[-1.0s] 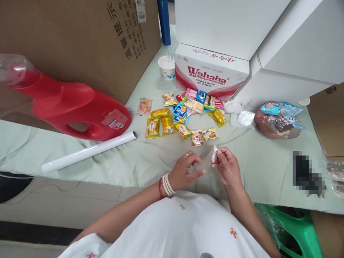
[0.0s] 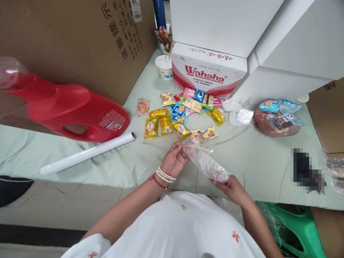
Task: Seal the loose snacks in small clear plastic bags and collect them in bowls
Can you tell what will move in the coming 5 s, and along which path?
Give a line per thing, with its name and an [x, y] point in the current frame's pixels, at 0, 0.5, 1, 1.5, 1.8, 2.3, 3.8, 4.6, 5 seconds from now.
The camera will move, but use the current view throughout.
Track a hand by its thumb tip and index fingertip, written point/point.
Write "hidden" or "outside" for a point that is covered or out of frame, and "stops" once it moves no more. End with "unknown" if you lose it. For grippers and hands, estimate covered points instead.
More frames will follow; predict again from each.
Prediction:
clear plastic bag: [207, 163] [203, 158] [201, 165] [207, 166] [202, 157] [210, 157] [210, 166] [202, 155] [208, 154]
left hand: [184, 144]/[180, 147] [189, 147]/[187, 152] [187, 155]/[187, 151] [208, 153]/[204, 157] [204, 151]/[198, 153] [193, 158]/[195, 157] [204, 170]/[203, 176] [177, 144]/[175, 148] [194, 159]/[195, 144]
right hand: [216, 179]/[215, 177] [210, 153]/[210, 154] [207, 157]/[207, 157] [210, 159]/[211, 161] [208, 163]/[209, 160] [221, 155]/[219, 161] [204, 150]/[202, 153] [227, 157]/[229, 159] [222, 156]/[224, 160]

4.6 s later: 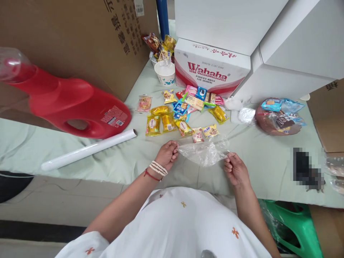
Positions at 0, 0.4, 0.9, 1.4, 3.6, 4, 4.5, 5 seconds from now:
clear plastic bag: [204, 152] [209, 151] [209, 160] [211, 160] [214, 169] stops
green-edged wafer packet with brown stripe: [211, 99] [211, 99] [211, 99] [211, 99] [208, 94] [195, 102] [207, 163] [210, 166]
left hand: [178, 141]/[176, 146] [196, 157]/[196, 142] [183, 181]/[188, 182] [190, 162]/[187, 163] [199, 175]/[197, 150] [198, 175]/[195, 151] [196, 174]/[192, 150] [187, 177]/[194, 165]
right hand: [228, 154]/[230, 157] [224, 154]/[225, 158] [231, 153]/[232, 157] [237, 156]/[232, 155] [208, 103]/[213, 97] [198, 111]/[203, 105] [213, 175]/[213, 165] [221, 190]/[220, 174]

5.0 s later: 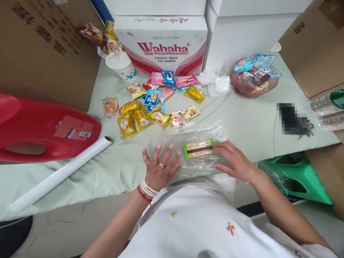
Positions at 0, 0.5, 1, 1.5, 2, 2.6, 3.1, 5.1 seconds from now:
clear plastic bag: [202, 149] [199, 149] [197, 142] [199, 145] [194, 146] [202, 144] [207, 146] hidden
left hand: [179, 165]/[181, 151] [175, 166]/[179, 167] [176, 144]/[173, 150] [176, 142]/[159, 124] [164, 147]/[168, 150] [189, 144]/[194, 145] [194, 145]/[187, 134] unknown
right hand: [213, 166]/[209, 151] [225, 166]/[220, 165] [219, 132]/[216, 132] [197, 129]/[195, 130] [205, 151]/[196, 151] [201, 155]/[193, 152] [226, 153]/[223, 155] unknown

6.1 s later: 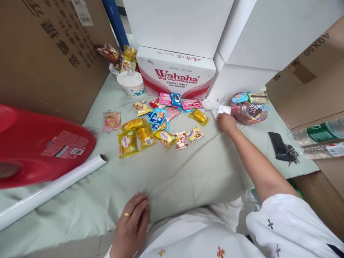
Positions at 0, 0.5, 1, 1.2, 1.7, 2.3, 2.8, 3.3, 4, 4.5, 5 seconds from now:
clear plastic bag: [218, 113] [215, 130] [198, 150] [192, 147] [197, 152] [196, 172] [184, 172] [189, 185] [191, 184] [206, 181] [195, 178]
folded whitish plastic wad: [225, 110] [222, 122] [218, 122] stops
left hand: [145, 207]/[151, 201] [170, 177]/[172, 175] [198, 158]/[197, 161] [190, 153]/[188, 156] [185, 149]/[183, 158] [168, 148]/[169, 155] [199, 187]/[190, 189] [185, 212]/[180, 216] [191, 183]/[182, 169] [181, 169]/[179, 169] [177, 175]/[166, 171]
right hand: [217, 120]/[217, 120] [219, 124]/[224, 125] [199, 162]/[200, 155] [214, 162]/[215, 161] [213, 156]/[213, 157] [222, 177]/[219, 178] [207, 198]/[202, 198] [202, 190]/[196, 176] [196, 177]/[194, 180] [213, 168]/[208, 172] [222, 158]/[219, 162]

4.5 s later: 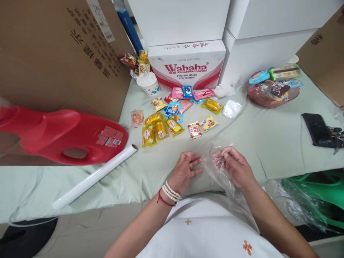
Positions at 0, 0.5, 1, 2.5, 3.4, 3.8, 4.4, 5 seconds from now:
clear plastic bag: [219, 166] [209, 163] [206, 163] [220, 160] [212, 160] [214, 157] stops
left hand: [193, 154]/[193, 155] [189, 159]/[181, 156] [181, 164]/[173, 154] [190, 142]/[183, 142] [178, 168]/[180, 175] [187, 160]/[188, 162] [179, 175]/[188, 150] [183, 171]/[189, 151]
right hand: [224, 152]/[221, 157] [234, 143]/[233, 147] [233, 147]/[230, 148] [202, 170]/[198, 154] [209, 176]/[202, 164] [216, 180]/[210, 177] [210, 124]/[206, 117] unknown

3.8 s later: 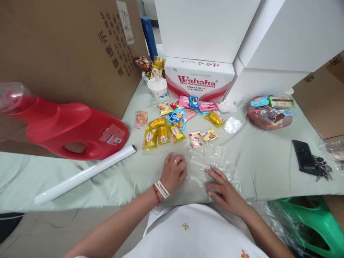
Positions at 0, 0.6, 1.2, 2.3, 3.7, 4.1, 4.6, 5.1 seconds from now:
clear plastic bag: [212, 168] [212, 168] [212, 168] [204, 174] [207, 165] [208, 163] [209, 163] [201, 163]
small yellow snack packet: [209, 135] [209, 130] hidden [203, 164] [203, 164] [203, 164] [203, 164] [196, 162]
small yellow snack packet: [164, 108] [164, 108] hidden [203, 164] [203, 164] [203, 164] [203, 164] [196, 162]
left hand: [185, 169]/[185, 171] [175, 182]/[187, 159] [180, 179]/[188, 160] [171, 195]/[186, 178] [178, 160]/[176, 147] [178, 150]/[175, 140] [189, 156]/[184, 144] [182, 156]/[186, 156]
right hand: [211, 192]/[205, 188] [211, 137]/[208, 129] unknown

